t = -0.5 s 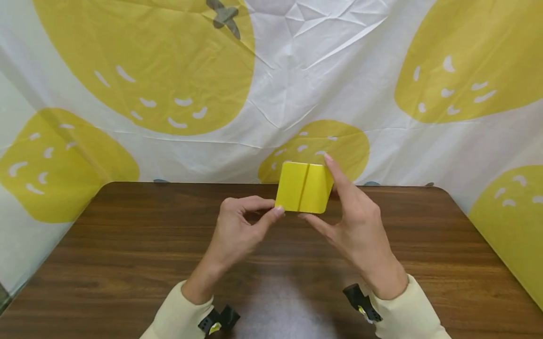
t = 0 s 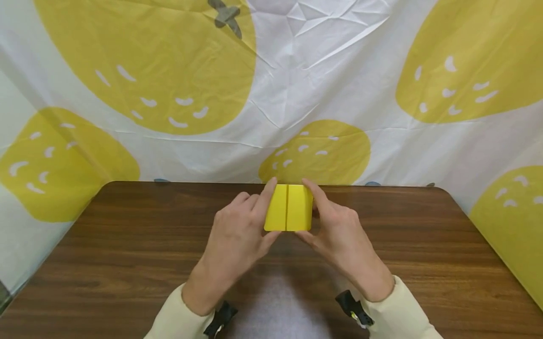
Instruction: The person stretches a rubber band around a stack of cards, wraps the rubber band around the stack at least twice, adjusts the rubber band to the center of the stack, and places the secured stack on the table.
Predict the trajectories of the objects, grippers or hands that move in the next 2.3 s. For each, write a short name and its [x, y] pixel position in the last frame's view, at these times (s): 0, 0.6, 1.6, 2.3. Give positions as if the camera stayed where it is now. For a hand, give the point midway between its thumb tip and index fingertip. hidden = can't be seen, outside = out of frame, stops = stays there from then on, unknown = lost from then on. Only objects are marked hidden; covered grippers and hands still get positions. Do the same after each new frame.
yellow card stack with rubber band: [288, 208] [280, 221] [282, 214] [277, 214]
left hand: [281, 203] [271, 219] [273, 212] [272, 212]
right hand: [301, 206] [294, 218] [296, 214] [289, 213]

